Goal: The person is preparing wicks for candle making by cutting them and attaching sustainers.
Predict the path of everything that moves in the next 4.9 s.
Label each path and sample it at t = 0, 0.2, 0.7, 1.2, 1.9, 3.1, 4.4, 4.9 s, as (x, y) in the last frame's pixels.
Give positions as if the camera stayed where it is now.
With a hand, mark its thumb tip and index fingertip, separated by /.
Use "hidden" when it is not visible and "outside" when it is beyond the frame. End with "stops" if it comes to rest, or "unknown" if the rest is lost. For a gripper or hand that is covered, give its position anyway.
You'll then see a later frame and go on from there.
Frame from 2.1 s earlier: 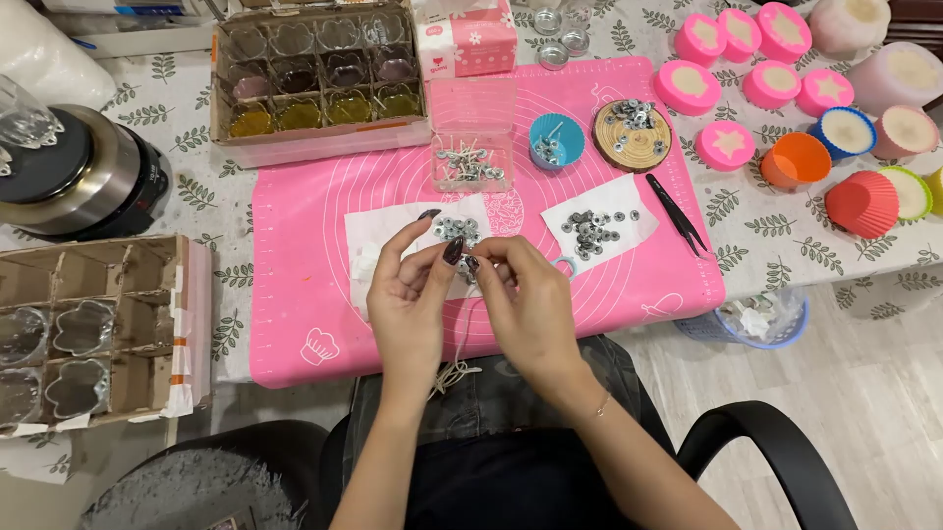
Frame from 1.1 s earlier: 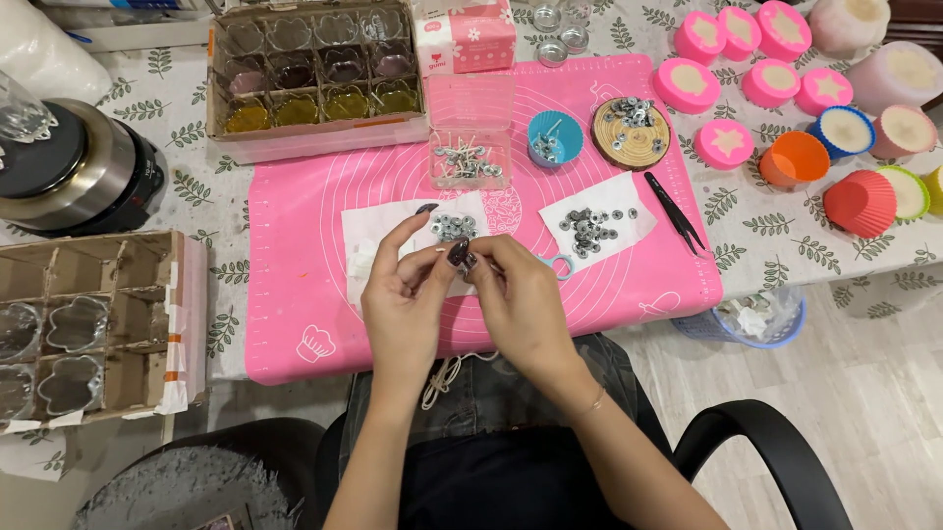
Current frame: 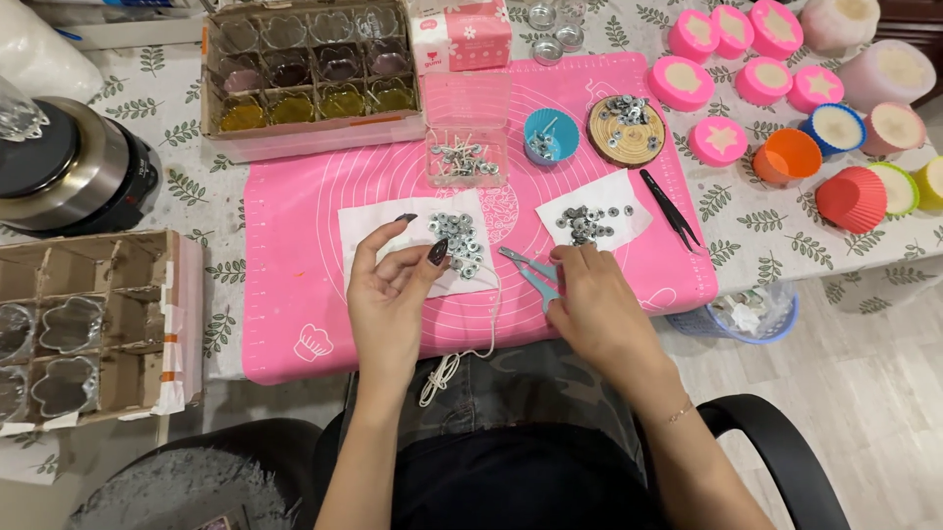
light blue scissors: (536, 277) (535, 267) (483, 301) (487, 294) (546, 258) stops
small metal wick sustainer: hidden hidden hidden hidden hidden (461, 261) (467, 259) (427, 251)
left hand: (435, 257)/(408, 223) (438, 259)/(410, 228) (439, 252)/(405, 228) (445, 257)/(413, 228) (438, 159)/(414, 103) (442, 258)/(427, 227) (456, 263)/(431, 219) (417, 255)/(385, 220)
right hand: (558, 300)/(558, 258) (547, 298)/(550, 266) (497, 310)/(459, 320) (501, 303)/(459, 308) (556, 296)/(567, 236) (493, 277)/(485, 270) (480, 261)/(486, 250) (488, 250)/(482, 244)

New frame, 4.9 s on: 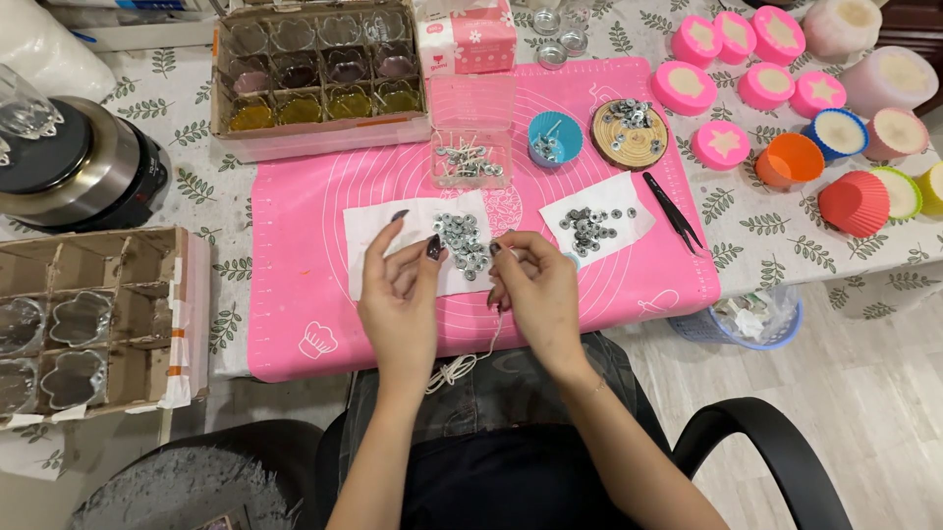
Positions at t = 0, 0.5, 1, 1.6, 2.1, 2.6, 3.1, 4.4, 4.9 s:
small metal wick sustainer: hidden hidden (454, 236) (471, 248) (471, 247) (478, 254) (483, 257) (487, 279) (492, 284)
left hand: (430, 256)/(400, 221) (473, 256)/(463, 206) (444, 249)/(438, 224) (455, 261)/(461, 237) (457, 256)/(458, 233) (465, 252)/(455, 229) (473, 256)/(479, 238) (469, 294)/(478, 258) (481, 297)/(484, 267)
right hand: (500, 252)/(494, 246) (530, 263)/(525, 256) (506, 262)/(498, 251) (487, 263)/(487, 255) (483, 261)/(483, 253) (486, 266)/(482, 257) (493, 272)/(487, 261) (503, 276)/(482, 278) (501, 278)/(492, 279)

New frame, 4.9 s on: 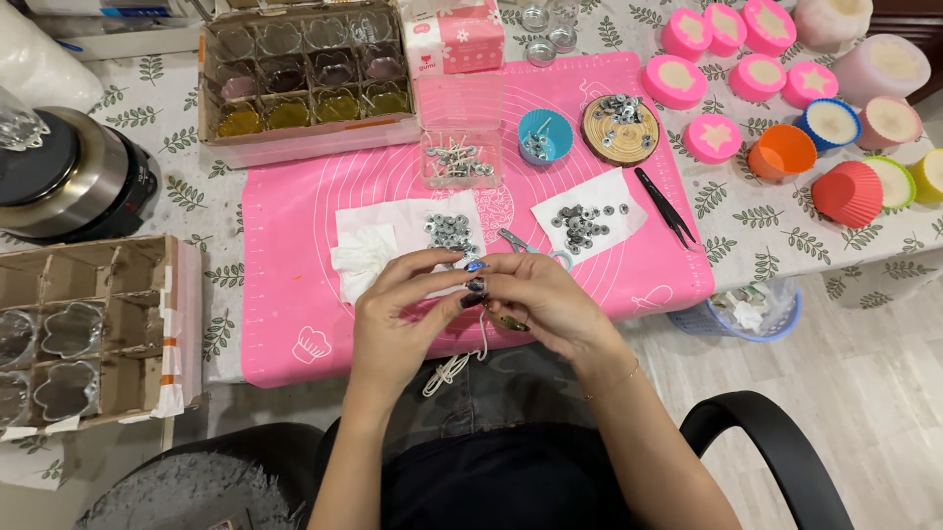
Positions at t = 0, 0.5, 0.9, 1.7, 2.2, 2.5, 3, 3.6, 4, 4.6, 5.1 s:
light blue scissors: (525, 247) (530, 259) (530, 265) (490, 309) (477, 308) (480, 302) (489, 304) (531, 266) (509, 251) (500, 237) (500, 237)
small metal wick sustainer: (476, 286) (453, 257) (442, 256) (440, 248) (447, 248) (451, 247) (462, 243) (434, 143) hidden hidden hidden
left hand: (464, 299)/(465, 269) (442, 270)/(440, 252) (436, 266)/(426, 243) (436, 258)/(408, 237) (443, 263)/(413, 241) (446, 262)/(417, 239) (454, 255)/(426, 235) (417, 155)/(420, 141) (396, 227)/(389, 198) (422, 227)/(418, 199) (420, 232)/(403, 195)
right hand: (485, 279)/(476, 281) (545, 278)/(547, 248) (547, 295)/(550, 260) (495, 317)/(465, 287) (487, 318)/(453, 311) (492, 317)/(453, 309) (496, 315)/(469, 308) (537, 299)/(544, 245) (492, 281)/(501, 271) (498, 275)/(496, 262) (495, 266)/(481, 253)

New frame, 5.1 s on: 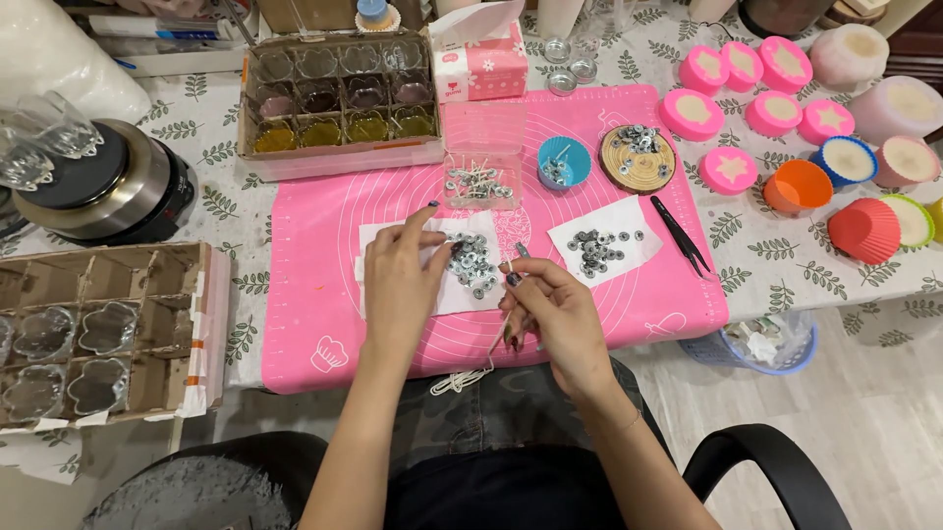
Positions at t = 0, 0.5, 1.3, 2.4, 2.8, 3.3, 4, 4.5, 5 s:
light blue scissors: (523, 253) (523, 253) (523, 253) (523, 253) (523, 253) (523, 253) (535, 287) (535, 272) (495, 310)
white wick string bundle: (458, 381) (461, 380) (486, 396) (494, 400) (498, 398) (499, 397) (497, 399) (499, 401) (496, 408)
small metal wick sustainer: hidden hidden (474, 261) (483, 277) (488, 282) (493, 296) (471, 279) (468, 271) (458, 263)
left hand: (446, 247)/(433, 210) (445, 241)/(441, 214) (460, 276)/(462, 243) (472, 277)/(456, 235) (474, 284)/(460, 237) (473, 300)/(465, 254) (462, 286)/(449, 252) (458, 281)/(443, 258) (451, 275)/(430, 251)
right hand: (518, 284)/(505, 270) (516, 290)/(505, 281) (499, 298)/(496, 282) (498, 286)/(493, 279) (501, 287)/(494, 282) (506, 300)/(501, 289) (547, 311)/(562, 273) (536, 294)/(545, 271) (524, 313)/(476, 330)

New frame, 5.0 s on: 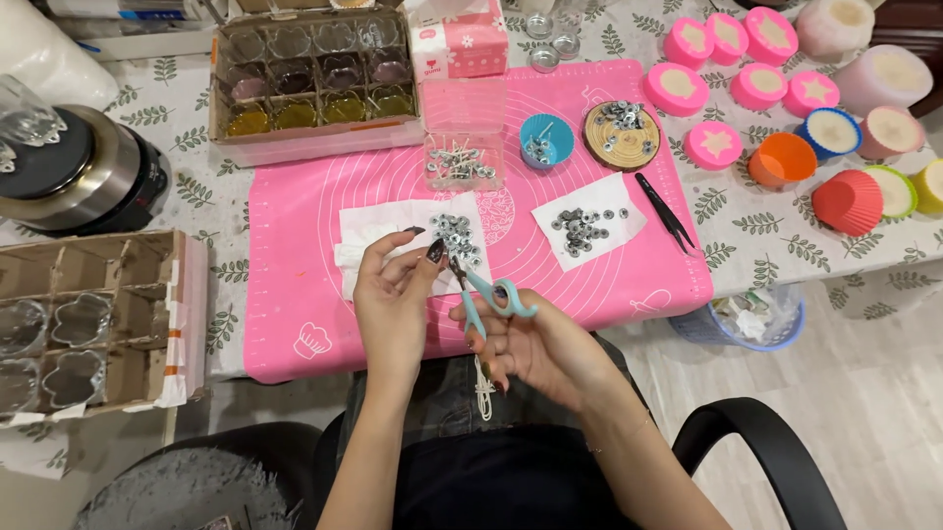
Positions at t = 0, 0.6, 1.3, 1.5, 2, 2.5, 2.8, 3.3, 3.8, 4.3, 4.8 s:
light blue scissors: (479, 293) (477, 293) (525, 258) (519, 251) (515, 243) stops
white wick string bundle: (483, 392) (485, 392) (487, 387) (487, 387) (486, 388) (500, 377) (500, 377) (500, 351) (492, 349) (492, 285) (495, 358)
small metal wick sustainer: (441, 247) (445, 251) (441, 142) hidden hidden hidden hidden hidden hidden hidden hidden
small metal wick sustainer: hidden hidden hidden hidden hidden hidden (429, 224) (451, 253) (459, 258) (456, 263) (444, 265)
left hand: (434, 260)/(412, 236) (434, 262)/(415, 239) (429, 160)/(425, 142) (401, 171)/(400, 146) (430, 226)/(429, 199) (433, 222)/(429, 193) (421, 232)/(406, 201) (434, 267)/(446, 250) (446, 269)/(454, 249) (445, 265)/(444, 247) (435, 260)/(429, 240)
right hand: (509, 295)/(461, 314) (495, 305)/(453, 314) (534, 281)/(542, 252) (527, 279)/(530, 261) (461, 308)/(460, 298) (499, 285)/(493, 283) (502, 276)/(487, 262) (481, 280)/(476, 269) (475, 279)/(474, 263) (468, 275)/(470, 266) (460, 282)/(454, 267)

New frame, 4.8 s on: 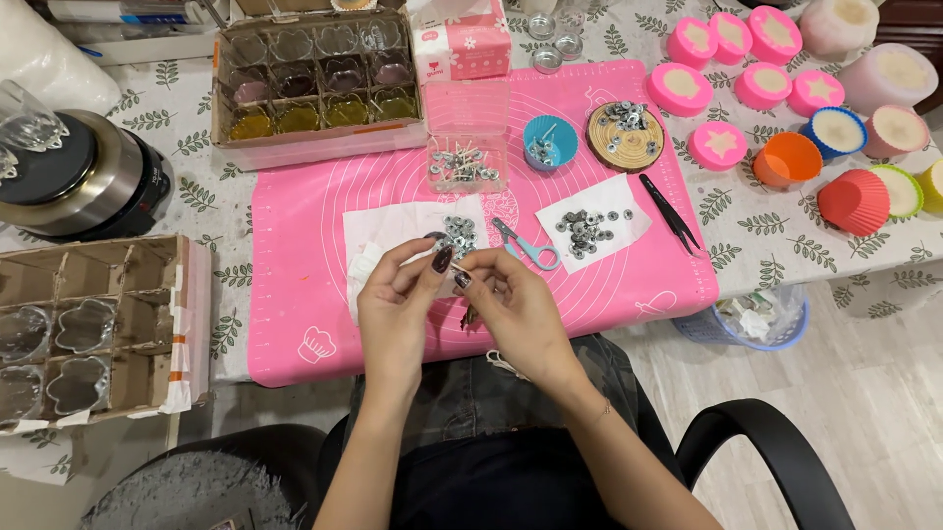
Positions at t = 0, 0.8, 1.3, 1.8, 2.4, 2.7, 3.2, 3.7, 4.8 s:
light blue scissors: (520, 246) (520, 246) (518, 267) (514, 270) (492, 305) (479, 301) (487, 311) (547, 319) (523, 260)
small metal wick sustainer: (449, 266) (469, 277) (452, 264) (445, 258) (443, 249) (446, 251) (451, 241) (448, 149) hidden
left hand: (440, 261)/(434, 241) (457, 280)/(445, 243) (446, 271)/(427, 244) (441, 269)/(422, 252) (433, 262)/(407, 245) (437, 262)/(411, 246) (439, 253)/(416, 234) (437, 160)/(440, 142) (366, 277)/(362, 253)
right hand: (465, 284)/(459, 269) (487, 287)/(481, 271) (541, 276)/(540, 256) (537, 302)/(544, 273) (513, 307)/(483, 331) (491, 303)/(465, 325) (491, 313)/(461, 300) (550, 334)/(517, 278) (410, 464)/(411, 440)

